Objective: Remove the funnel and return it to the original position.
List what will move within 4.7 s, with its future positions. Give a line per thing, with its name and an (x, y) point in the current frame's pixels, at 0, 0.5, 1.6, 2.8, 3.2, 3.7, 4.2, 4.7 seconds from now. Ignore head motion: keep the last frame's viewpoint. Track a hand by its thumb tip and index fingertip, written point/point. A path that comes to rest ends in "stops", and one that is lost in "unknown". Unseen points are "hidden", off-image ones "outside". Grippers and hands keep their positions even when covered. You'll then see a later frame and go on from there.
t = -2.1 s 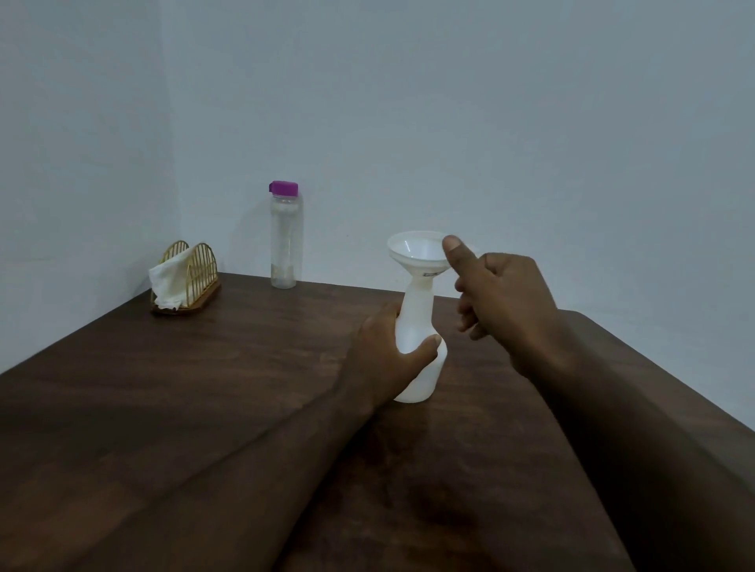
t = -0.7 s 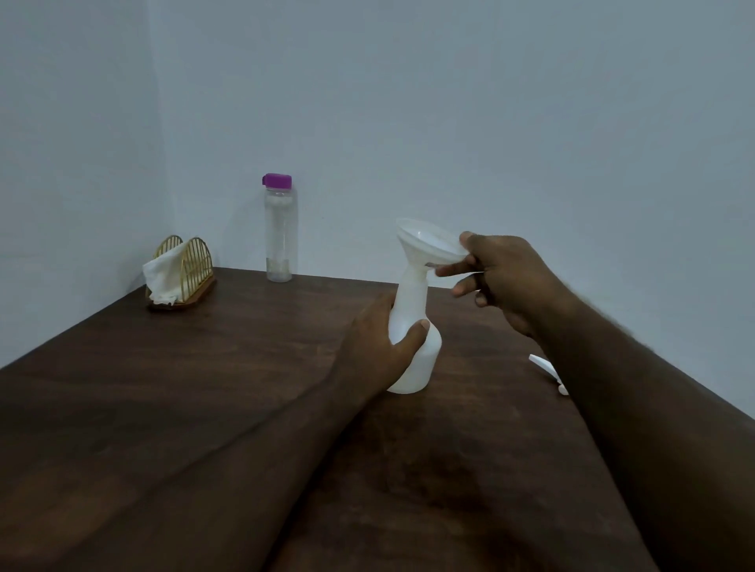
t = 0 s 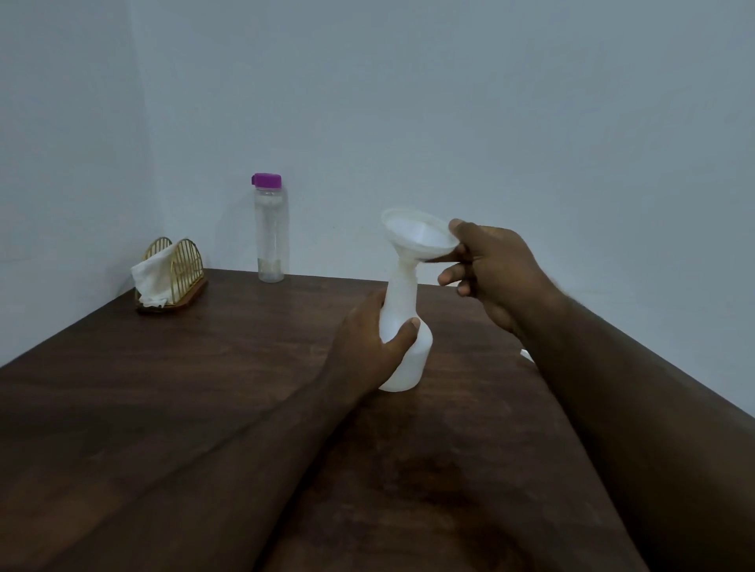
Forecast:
white plastic funnel: (418, 236) (417, 238) (440, 220) (444, 222) (433, 232) (433, 226) (397, 193) (294, 297)
translucent white spray bottle: (405, 336) (404, 336) (401, 335) (401, 336) (398, 336) (399, 335) (392, 324) (392, 324)
left hand: (419, 319)/(398, 297) (418, 317)/(398, 294) (415, 316)/(387, 292) (413, 318)/(386, 292) (411, 316)/(385, 292) (413, 318)/(387, 292) (356, 285)/(354, 283) (237, 294)/(231, 291)
right hand: (452, 225)/(436, 242) (457, 226)/(442, 240) (478, 218)/(480, 235) (470, 232)/(475, 251) (467, 235)/(469, 253) (461, 236)/(453, 246) (432, 176)/(431, 217) (289, 327)/(280, 321)

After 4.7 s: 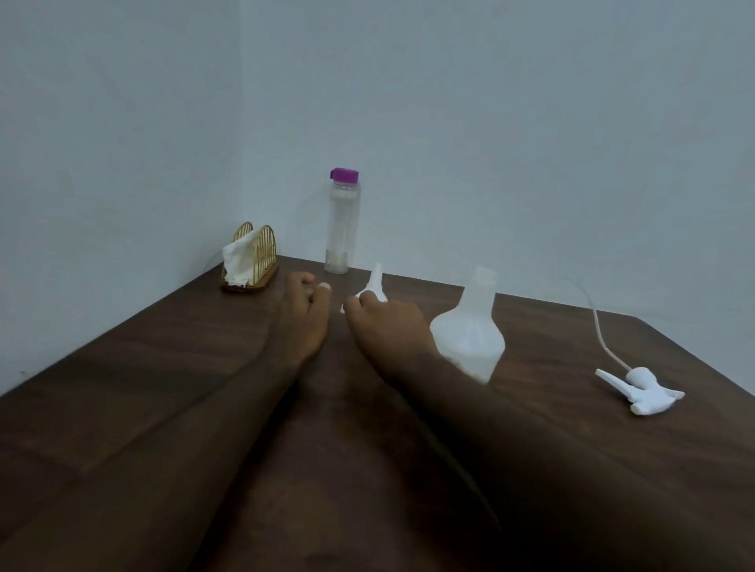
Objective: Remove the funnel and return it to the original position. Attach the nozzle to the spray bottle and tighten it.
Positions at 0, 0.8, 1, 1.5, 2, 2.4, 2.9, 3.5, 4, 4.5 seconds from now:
white plastic funnel: (373, 290) (364, 260) (375, 260) (381, 270) stops
white trigger nozzle with tube: (645, 394) (645, 394) (645, 394) (645, 394) (645, 394) (645, 394) (624, 388) (583, 275) (570, 110) (593, 152)
left hand: (323, 281)/(315, 278) (342, 303)/(330, 283) (343, 304)/(331, 283) (344, 306)/(333, 284) (357, 306)/(359, 293) (517, 379)/(521, 357) (586, 373)/(574, 359) (509, 300)/(492, 298) (480, 324)/(451, 295) (480, 324)/(455, 299)
right hand: (369, 318)/(361, 312) (366, 279)/(367, 279) (365, 279)/(367, 280) (369, 286)/(368, 281) (364, 297)/(366, 302) (574, 310)/(575, 338) (638, 408)/(629, 386) (597, 313)/(591, 287) (574, 120)/(569, 137) (618, 124)/(619, 135)

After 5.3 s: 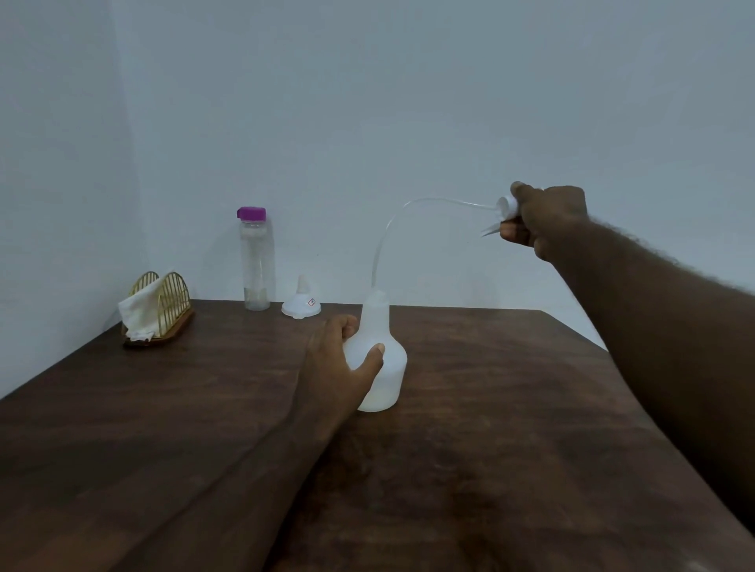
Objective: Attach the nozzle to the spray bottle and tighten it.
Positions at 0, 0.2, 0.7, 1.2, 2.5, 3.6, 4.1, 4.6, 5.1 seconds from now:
white trigger nozzle with tube: (508, 209) (514, 219) (461, 201) (379, 247) (367, 259) stops
left hand: (378, 345)/(356, 325) (379, 347)/(357, 326) (379, 347)/(360, 320) (384, 342)/(357, 311) (381, 339)/(351, 311) (395, 320)/(331, 267) (391, 325)/(336, 276) stops
right hand: (511, 188)/(522, 202) (520, 202)/(529, 216) (457, 188)/(456, 185) (362, 283)/(364, 270) (358, 295)/(372, 279) (376, 287)/(364, 288) (361, 293)/(378, 285) (361, 289)/(378, 284) (362, 289)/(371, 285)

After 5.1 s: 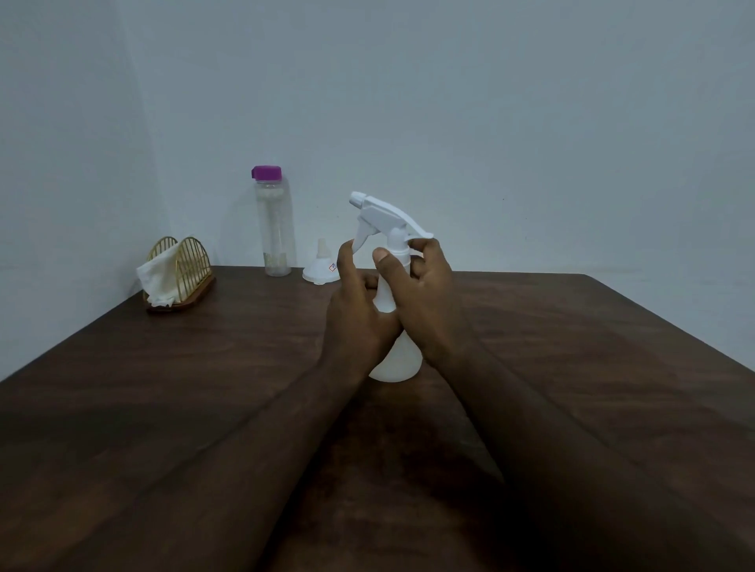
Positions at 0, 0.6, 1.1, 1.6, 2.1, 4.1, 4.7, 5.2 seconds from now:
translucent white spray bottle: (393, 324) (394, 326) (393, 327) (391, 328) (387, 329) (411, 337) (411, 344) (418, 343)
white trigger nozzle with tube: (387, 218) (386, 219) (388, 219) (386, 220) (382, 221) (422, 229) stops
left hand: (410, 289)/(354, 237) (413, 289)/(354, 236) (409, 282)/(355, 232) (403, 286)/(354, 237) (414, 296)/(358, 239) (432, 353)/(408, 320) (452, 359)/(420, 304) (450, 347)/(428, 305)
right hand: (379, 251)/(391, 246) (388, 248)/(385, 248) (380, 250)/(389, 246) (374, 249)/(392, 244) (376, 254)/(376, 255) (388, 255)/(389, 280) (379, 260)/(381, 277) (384, 262)/(372, 272)

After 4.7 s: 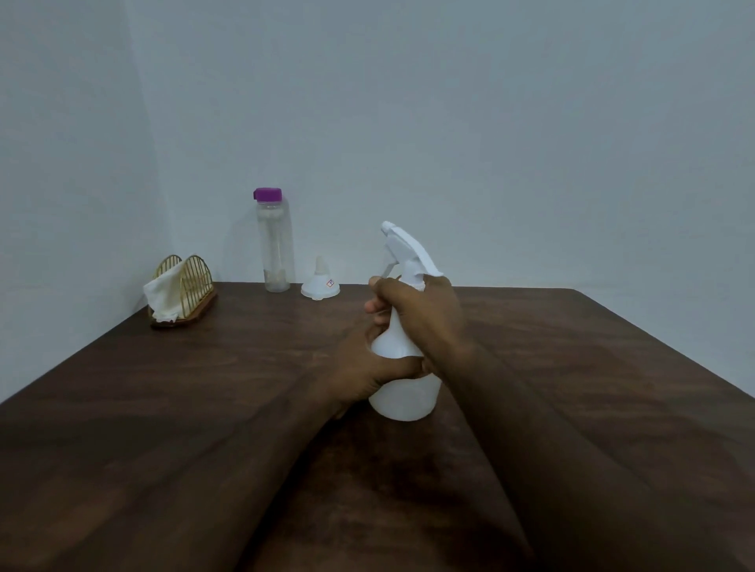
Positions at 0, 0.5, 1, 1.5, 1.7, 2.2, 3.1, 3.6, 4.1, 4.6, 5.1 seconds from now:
translucent white spray bottle: (402, 357) (409, 357) (406, 354) (409, 355) (409, 354) (392, 362) (387, 363) stops
white trigger nozzle with tube: (408, 252) (410, 249) (420, 253) (433, 253) (432, 252) (386, 254) (381, 253) stops
left hand: (437, 372)/(411, 319) (437, 361)/(418, 321) (418, 367)/(406, 334) (442, 366)/(414, 327) (425, 358)/(404, 318) (407, 326)/(356, 271) (407, 319)/(353, 274) (410, 319)/(368, 278) (400, 309)/(359, 281) (411, 322)/(365, 275) (391, 300)/(356, 272)
right hand: (372, 280)/(374, 295) (376, 282)/(365, 291) (385, 262)/(388, 286) (399, 284)/(414, 289) (385, 291)/(419, 283) (387, 302)/(383, 283) (376, 287)/(375, 284) (374, 284)/(362, 289) (370, 282)/(369, 295) (369, 282)/(357, 291) (374, 277)/(378, 288)

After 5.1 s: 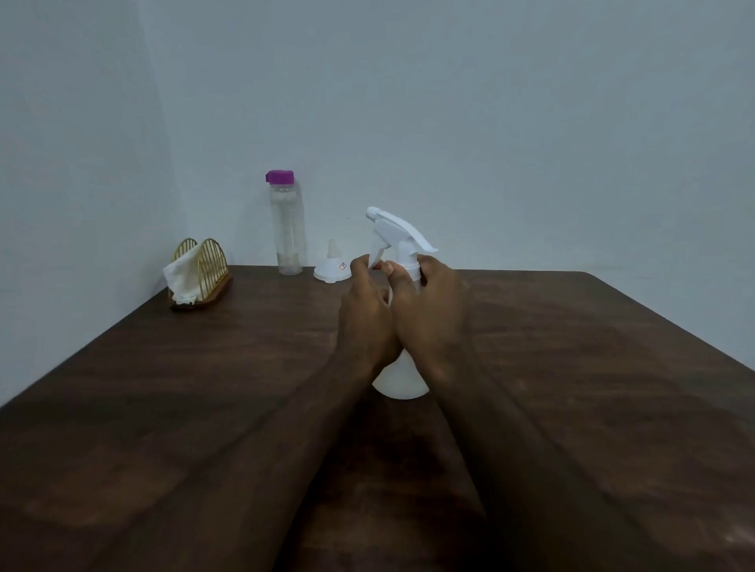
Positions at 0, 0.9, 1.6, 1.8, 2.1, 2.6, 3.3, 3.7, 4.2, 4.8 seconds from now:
translucent white spray bottle: (402, 340) (408, 372) (436, 475) (437, 508) outside outside outside outside outside outside
white trigger nozzle with tube: (399, 233) (402, 252) (438, 302) (451, 320) (498, 382) outside outside outside outside outside
left hand: (409, 281)/(374, 253) (435, 348)/(399, 308) (471, 532)/(422, 401) outside/(435, 449) outside unknown
right hand: (393, 257)/(397, 269) (388, 293)/(386, 313) (396, 354)/(401, 383) (417, 373)/(414, 403) (395, 478)/(456, 413) outside outside outside outside outside

